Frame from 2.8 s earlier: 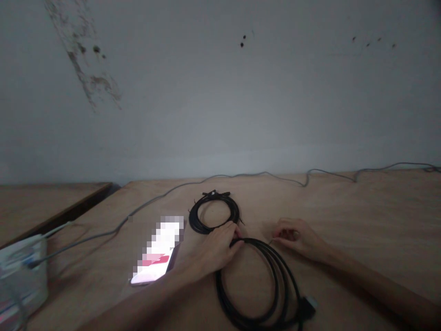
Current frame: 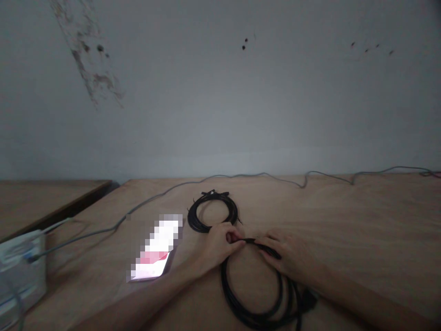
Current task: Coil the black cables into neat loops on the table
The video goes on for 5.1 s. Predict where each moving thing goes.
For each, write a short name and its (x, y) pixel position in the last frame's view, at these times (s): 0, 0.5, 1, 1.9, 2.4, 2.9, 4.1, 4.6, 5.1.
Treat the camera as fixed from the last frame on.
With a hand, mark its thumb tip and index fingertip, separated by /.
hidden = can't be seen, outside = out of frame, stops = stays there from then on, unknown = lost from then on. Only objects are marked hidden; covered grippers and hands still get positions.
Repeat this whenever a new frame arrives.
thick black coiled cable: (260, 281) (260, 281) (259, 281) (264, 278) (265, 279) (261, 272) (256, 273) stops
left hand: (244, 243)/(240, 243) (240, 237)/(239, 239) (229, 240)/(233, 242) (240, 266)/(235, 242) (247, 286)/(240, 246) (236, 260)/(239, 241) stops
right hand: (262, 252)/(254, 244) (265, 244)/(260, 244) (267, 241)/(261, 236) (266, 239)/(262, 237) (265, 241)/(263, 239) (264, 233)/(263, 231) (267, 238)/(267, 247) (266, 239)/(272, 242) (269, 239)/(271, 244)

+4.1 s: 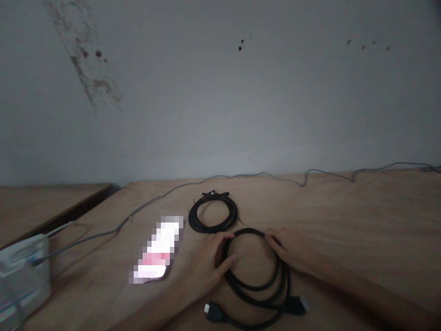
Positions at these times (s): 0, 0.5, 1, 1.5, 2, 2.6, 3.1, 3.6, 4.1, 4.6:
left hand: (235, 258)/(236, 238) (236, 259)/(236, 239) (236, 259)/(237, 239) (235, 259)/(236, 240) (231, 249)/(231, 238) (233, 248)/(233, 239) (238, 290)/(239, 243) (237, 278)/(239, 239) outside/(239, 243) (226, 294)/(238, 240)
right hand: (267, 237)/(268, 246) (267, 238)/(273, 241) (270, 238)/(271, 243) (267, 238)/(272, 243) (270, 246)/(274, 247) (270, 246)/(273, 248) (274, 246)/(276, 251) stops

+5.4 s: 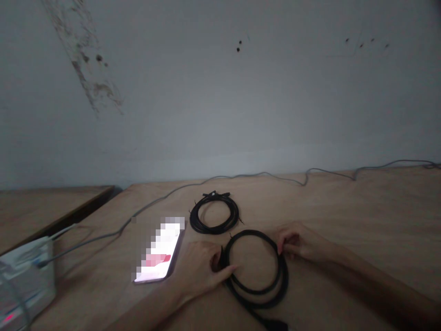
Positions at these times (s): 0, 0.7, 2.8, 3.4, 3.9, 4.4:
left hand: (238, 264)/(215, 270) (235, 259)/(214, 268) (225, 252)/(220, 251) (232, 255)/(220, 254) (230, 257)/(219, 254) (230, 255)/(224, 247)
right hand: (277, 247)/(281, 257) (271, 247)/(292, 255) (277, 267)/(277, 273) (280, 262)/(282, 268) unknown

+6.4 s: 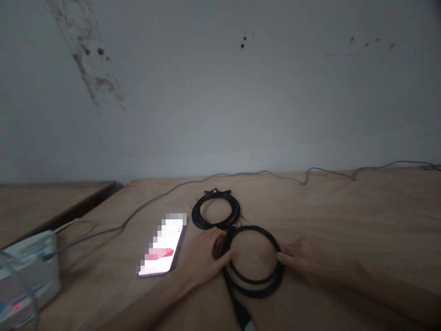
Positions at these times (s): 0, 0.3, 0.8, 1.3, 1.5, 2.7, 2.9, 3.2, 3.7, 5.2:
thick black coiled cable: (254, 262) (254, 262) (260, 264) (267, 264) (274, 265) (269, 250) (272, 244) (273, 244) (276, 250) (252, 246)
left hand: (235, 250)/(228, 243) (235, 252)/(230, 237) (235, 249)/(231, 240) (233, 245)/(231, 241) (232, 244)/(230, 238) (223, 238)/(226, 228) (223, 238)/(227, 230) (224, 239)/(228, 232) (225, 243)/(230, 239) (235, 271)/(246, 277)

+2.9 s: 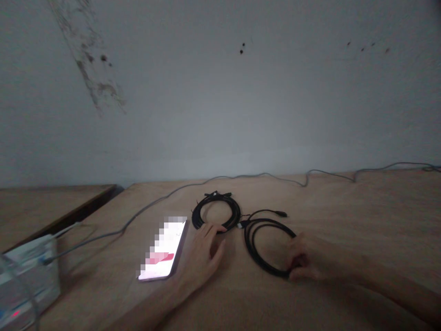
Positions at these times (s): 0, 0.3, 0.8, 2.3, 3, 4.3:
thick black coiled cable: (273, 247) (275, 247) (277, 253) (253, 249) (227, 223) (216, 214)
left hand: (223, 242)/(227, 233) (224, 243)/(228, 235) (226, 246)/(231, 243) (236, 274)/(247, 281) (218, 241)/(228, 241) (216, 230)/(221, 227)
right hand: (293, 274)/(293, 268) (282, 230)/(284, 237) (290, 236)/(284, 228) (291, 212)/(290, 229) (285, 216)/(288, 235) (280, 223)/(284, 232)

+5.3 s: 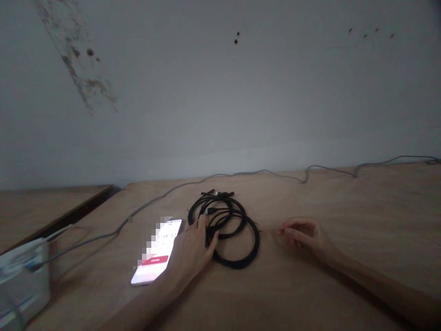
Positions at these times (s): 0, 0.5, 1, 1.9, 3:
thick black coiled cable: (233, 239) (233, 239) (234, 246) (251, 271) (266, 278)
left hand: (214, 231)/(209, 224) (215, 233)/(204, 225) (212, 237)/(209, 231) (225, 243)/(215, 253) (230, 248)/(221, 260)
right hand: (285, 229)/(281, 233) (284, 234)/(282, 236) (300, 205)/(307, 229) (285, 223)/(298, 243) (274, 246)/(275, 244)

